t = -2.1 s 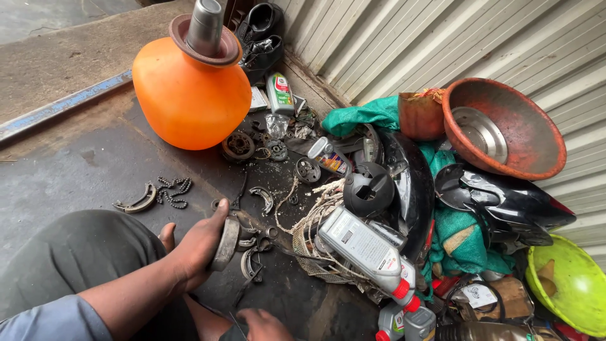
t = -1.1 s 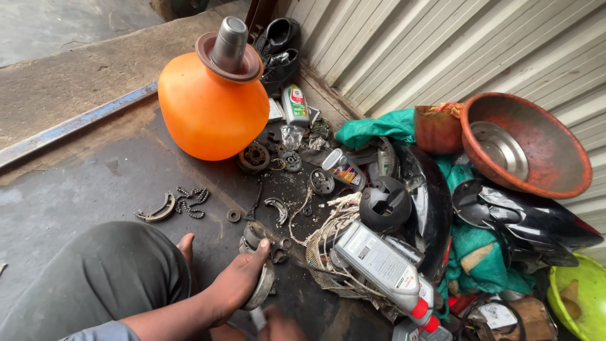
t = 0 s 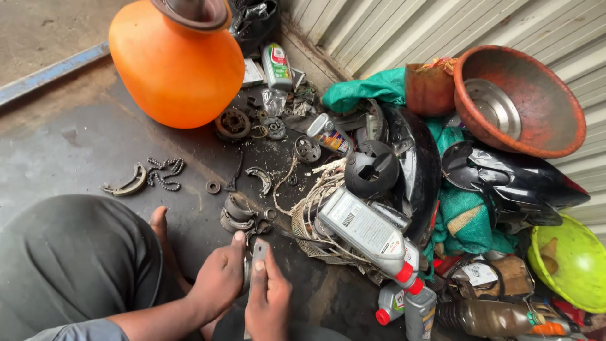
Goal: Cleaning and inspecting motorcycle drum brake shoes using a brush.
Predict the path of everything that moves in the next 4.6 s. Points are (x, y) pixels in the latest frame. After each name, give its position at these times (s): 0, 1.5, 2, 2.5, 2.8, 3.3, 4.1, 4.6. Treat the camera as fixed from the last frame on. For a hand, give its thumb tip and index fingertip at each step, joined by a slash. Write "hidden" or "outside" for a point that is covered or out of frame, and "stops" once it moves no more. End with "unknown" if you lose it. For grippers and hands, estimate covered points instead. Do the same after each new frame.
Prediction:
curved metal brake shoe: (245, 275) (246, 280) (245, 274) (244, 268) (244, 264) (246, 260) (244, 268) (241, 262)
flat metal saw blade: (258, 268) (259, 267) (266, 260) (271, 254) (256, 263) (257, 253) (251, 264) (251, 254)
left hand: (242, 235)/(241, 270) (236, 251)/(237, 275) unknown
right hand: (261, 258)/(261, 238) (259, 273)/(259, 257) unknown

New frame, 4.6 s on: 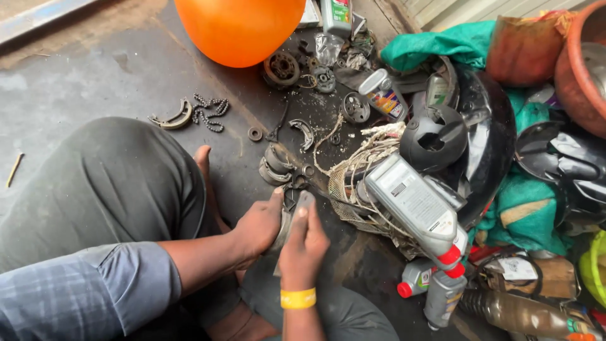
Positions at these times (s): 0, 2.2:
flat metal saw blade: (295, 224) (287, 234)
right hand: (299, 214)/(304, 198) (293, 257)/(301, 237)

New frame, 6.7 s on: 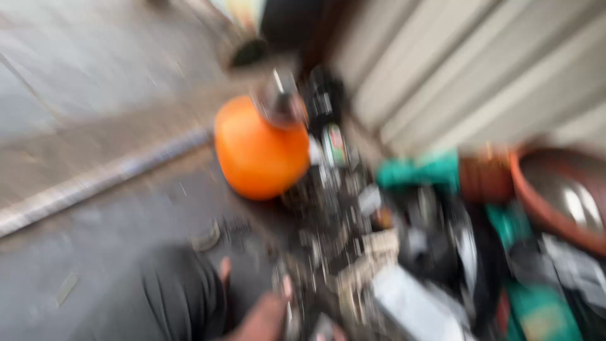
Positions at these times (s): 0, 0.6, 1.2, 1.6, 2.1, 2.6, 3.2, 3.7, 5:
flat metal saw blade: (324, 329) (294, 334) (310, 313) (305, 304) (301, 305) (307, 300) (301, 325) (300, 325) (300, 304)
left hand: (278, 291)/(283, 291) (294, 269)/(297, 304) (303, 284)/(293, 312) (298, 278)/(280, 308) (299, 280)/(283, 309) (297, 276)/(288, 310) (297, 272)/(293, 306) (295, 281)/(296, 311) (283, 283)/(295, 306)
right hand: (309, 332)/(312, 318) (301, 314)/(301, 291) (311, 311)/(314, 308) (309, 306)/(309, 302) (308, 305)/(307, 300) (311, 304)/(311, 299) (310, 312)/(312, 297) (308, 305)/(310, 287) (301, 299)/(305, 284)

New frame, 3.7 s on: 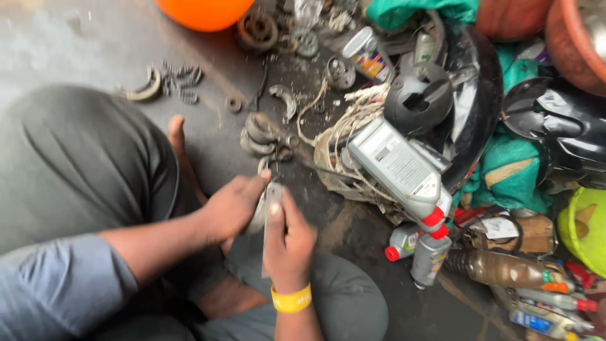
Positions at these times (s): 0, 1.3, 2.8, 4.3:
curved metal brake shoe: (258, 214) (256, 211) (249, 202) (246, 207)
flat metal saw blade: (270, 223) (270, 201) (255, 213) (247, 222)
left hand: (266, 177)/(268, 208) (253, 179)/(268, 203) (242, 158)/(260, 190) (241, 168)/(258, 196)
right hand: (279, 202)/(282, 183) (271, 197)/(278, 181) (258, 198)/(260, 180) (255, 203)/(262, 183)

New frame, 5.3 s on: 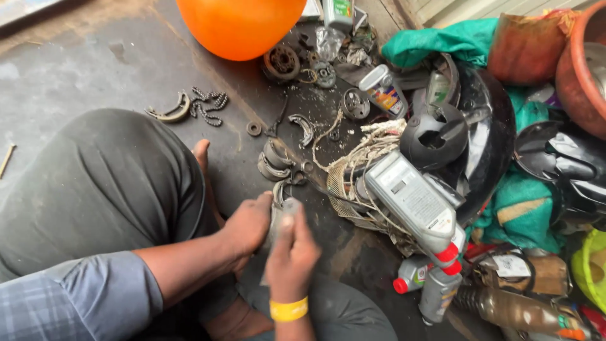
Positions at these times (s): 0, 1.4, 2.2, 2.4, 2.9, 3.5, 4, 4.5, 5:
curved metal brake shoe: (273, 227) (308, 264) (278, 208) (276, 210) (279, 209) hidden hidden (276, 228) (277, 232)
flat metal saw blade: (281, 232) hidden (285, 251) (277, 242) (281, 229) (274, 238) (275, 244) (281, 238) (291, 232)
left hand: (266, 191)/(279, 219) (279, 152)/(312, 194) (271, 167)/(296, 199) (269, 171)/(291, 202) (266, 178)/(282, 203) (280, 179)/(294, 209) (281, 181)/(291, 216) (281, 188)/(293, 220) (279, 193)/(288, 224)
right hand: (286, 223)/(293, 205) (280, 223)/(299, 203) (293, 236)/(303, 210) (283, 229)/(293, 204) (284, 215)/(289, 193) (283, 219)/(286, 197) (290, 219)/(294, 197) (290, 222)/(296, 202) (298, 214)/(302, 197)

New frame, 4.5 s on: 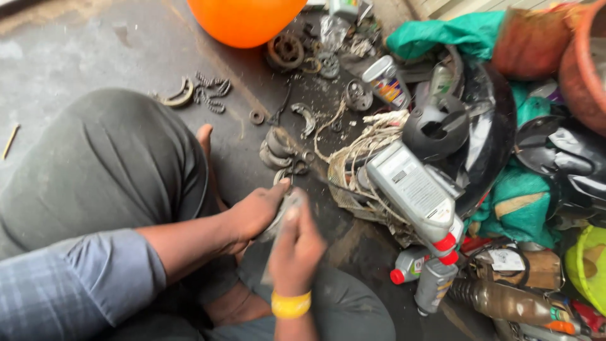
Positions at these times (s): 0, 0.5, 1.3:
left hand: (284, 180)/(294, 213) (282, 186)/(290, 217) (275, 187)/(279, 218)

